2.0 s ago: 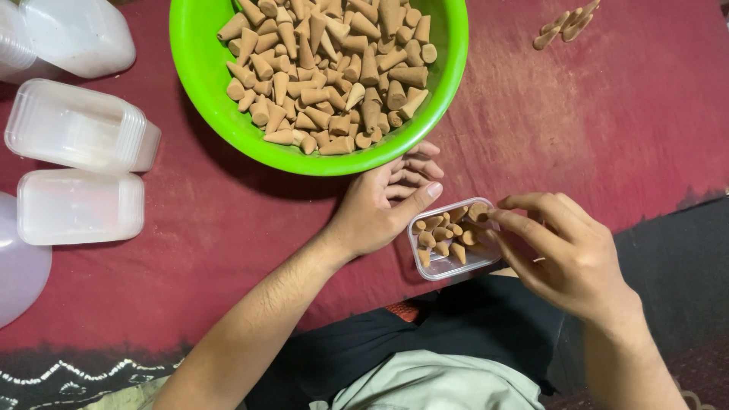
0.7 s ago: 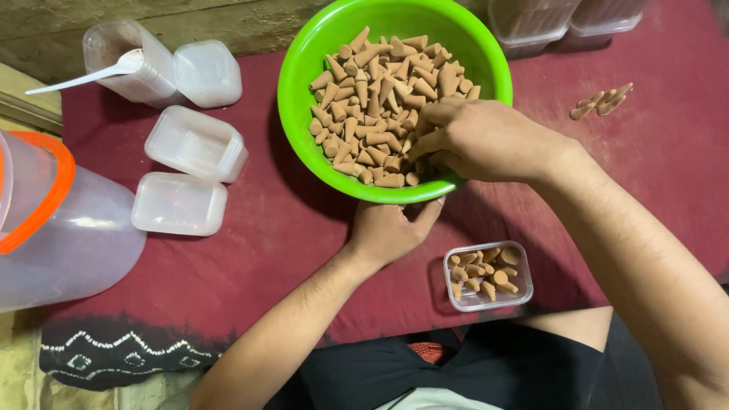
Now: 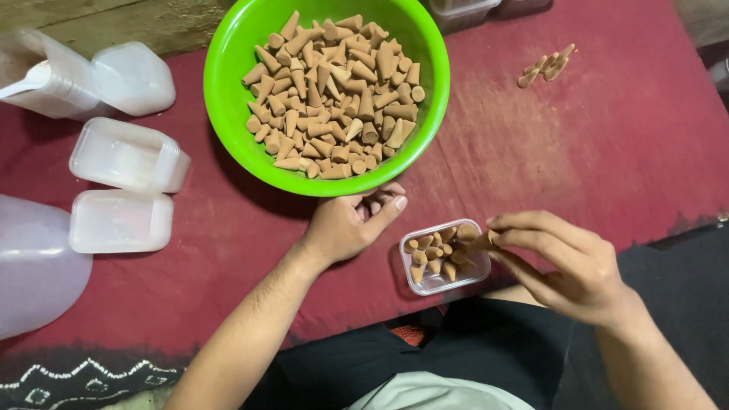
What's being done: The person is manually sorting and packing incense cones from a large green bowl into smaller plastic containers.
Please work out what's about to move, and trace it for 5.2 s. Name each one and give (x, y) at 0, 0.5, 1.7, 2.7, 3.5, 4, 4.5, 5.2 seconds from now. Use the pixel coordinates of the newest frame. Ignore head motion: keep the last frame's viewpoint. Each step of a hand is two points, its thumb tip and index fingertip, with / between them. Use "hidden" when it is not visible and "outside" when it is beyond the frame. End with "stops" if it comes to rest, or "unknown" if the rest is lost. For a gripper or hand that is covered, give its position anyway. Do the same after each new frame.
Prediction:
brown incense cone: (481, 241) (477, 267) (464, 273) stops
brown incense cone: hidden hidden hidden (436, 270) (446, 278) stops
left hand: (402, 204)/(402, 207) (402, 311)/(384, 265) (379, 109)/(369, 109) (444, 281)/(446, 271) (456, 293)/(458, 285) (460, 299)/(460, 290) (461, 302)/(464, 294) (467, 307)/(454, 283)
right hand: (493, 259)/(499, 242) (481, 280)/(483, 270) (468, 293)/(492, 259) (488, 277)/(520, 252) (487, 275)/(509, 252) (492, 278)/(503, 254) (499, 279)/(505, 257) (495, 283)/(498, 256)

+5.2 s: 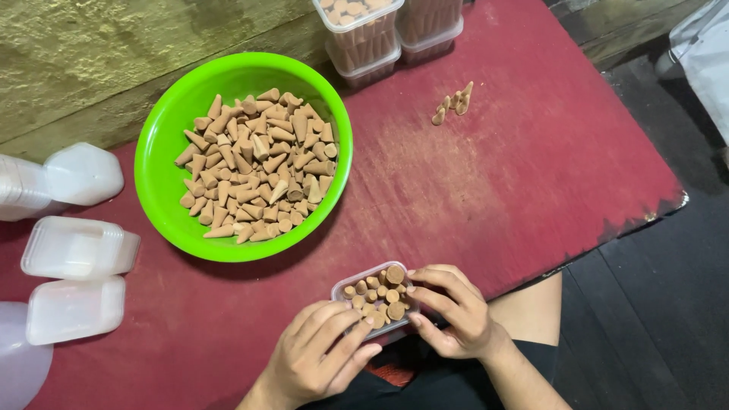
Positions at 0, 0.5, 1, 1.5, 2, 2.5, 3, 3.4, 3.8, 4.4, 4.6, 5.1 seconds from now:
tan incense cone: hidden hidden hidden hidden hidden hidden hidden hidden hidden (356, 251) (402, 267) (429, 262)
small tan incense cone: hidden hidden hidden hidden hidden hidden hidden (258, 182) (242, 188) (345, 260) (395, 276) (406, 273)
left hand: (379, 346)/(368, 324) (245, 231)/(218, 188) (272, 214)/(265, 187) (258, 204)/(264, 181) (259, 207)/(253, 182) (256, 201)/(260, 181) (258, 202)/(251, 195) (257, 192)/(252, 178) (246, 192)/(240, 178) (345, 275)/(348, 262) (397, 290)/(398, 277) (405, 282)/(409, 272)
right hand: (411, 317)/(411, 290) (390, 319)/(395, 267) (393, 319)/(395, 269) (393, 319)/(396, 271) (392, 319)/(390, 265) (392, 315)/(389, 266) (394, 316)/(390, 267) (394, 314)/(392, 266) (394, 315)/(392, 264) (411, 327)/(408, 251) (424, 294)/(426, 248) (441, 268)/(437, 255)

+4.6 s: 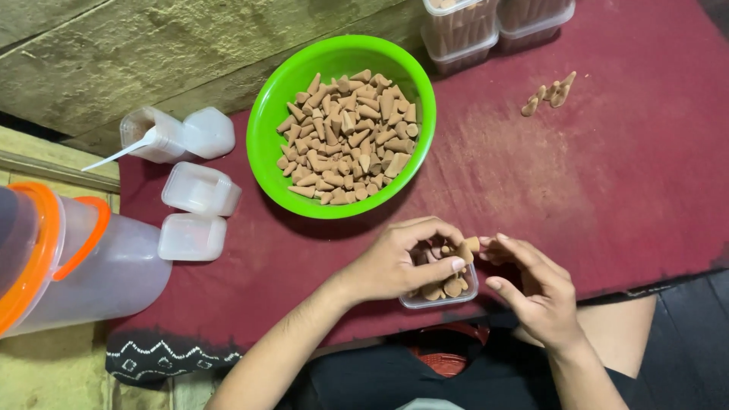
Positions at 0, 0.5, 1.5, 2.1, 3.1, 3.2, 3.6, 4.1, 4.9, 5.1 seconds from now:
tan incense cone: (470, 245) (497, 252) (438, 259) (436, 255) (423, 277) (462, 273) (477, 271) (439, 282) (454, 286) (454, 286)
small tan incense cone: (462, 253) (474, 251) (362, 253) (365, 252) hidden hidden hidden (359, 257) (418, 257) (422, 257)
left hand: (463, 266)/(465, 254) (472, 259)/(477, 251) (361, 258)/(361, 255) (363, 258)/(363, 253) (347, 265)/(357, 257) (350, 261)/(355, 254) (348, 259)/(349, 258) (359, 260)/(356, 255) (406, 266)/(417, 263) (413, 267)/(426, 260)
right hand: (487, 281)/(497, 236) (510, 258)/(507, 245) (435, 268)/(436, 262) (433, 265)/(431, 253) (423, 288)/(431, 283) (465, 284)/(471, 280) (489, 283)/(450, 268) (453, 283)/(431, 276) (496, 275)/(498, 259) (507, 269)/(508, 259)

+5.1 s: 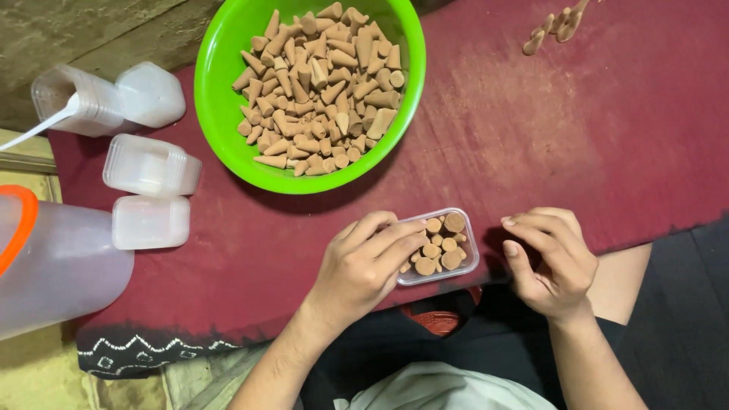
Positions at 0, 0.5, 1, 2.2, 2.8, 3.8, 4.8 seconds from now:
tan incense cone: hidden hidden hidden (290, 133) (383, 217) (412, 238) hidden
left hand: (404, 244)/(419, 236) (409, 244)/(420, 246) (383, 239)/(390, 227) (287, 133)/(290, 131) (376, 234)/(366, 225) (409, 244)/(414, 230) (410, 251)/(416, 245)
right hand: (509, 239)/(509, 228) (511, 239)/(505, 235) (466, 281)/(459, 262) (444, 278)/(445, 251) (445, 269)/(443, 251) stops

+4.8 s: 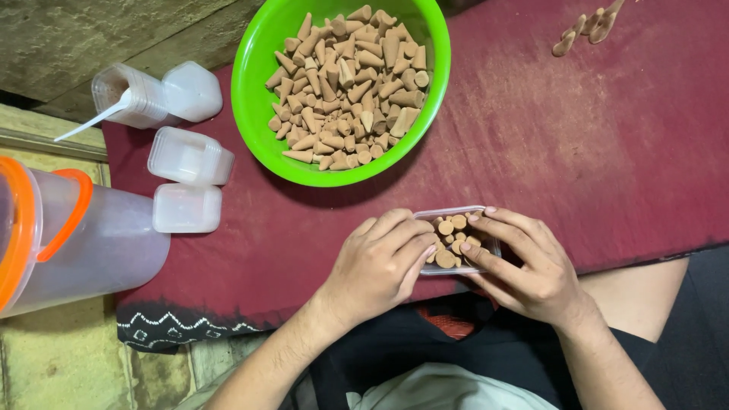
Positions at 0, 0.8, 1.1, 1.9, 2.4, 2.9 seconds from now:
tan incense cone: hidden hidden hidden (349, 106) (366, 110) (408, 242)
left hand: (428, 245)/(435, 240) (430, 246)/(426, 236) (426, 234)/(425, 222) (347, 105)/(349, 96) (368, 120)/(366, 107) (405, 247)/(404, 235)
right hand: (465, 261)/(464, 249) (466, 261)/(462, 249) (464, 261)/(463, 246) (463, 266)/(461, 247) (459, 270)/(457, 247) (420, 286)/(427, 241)

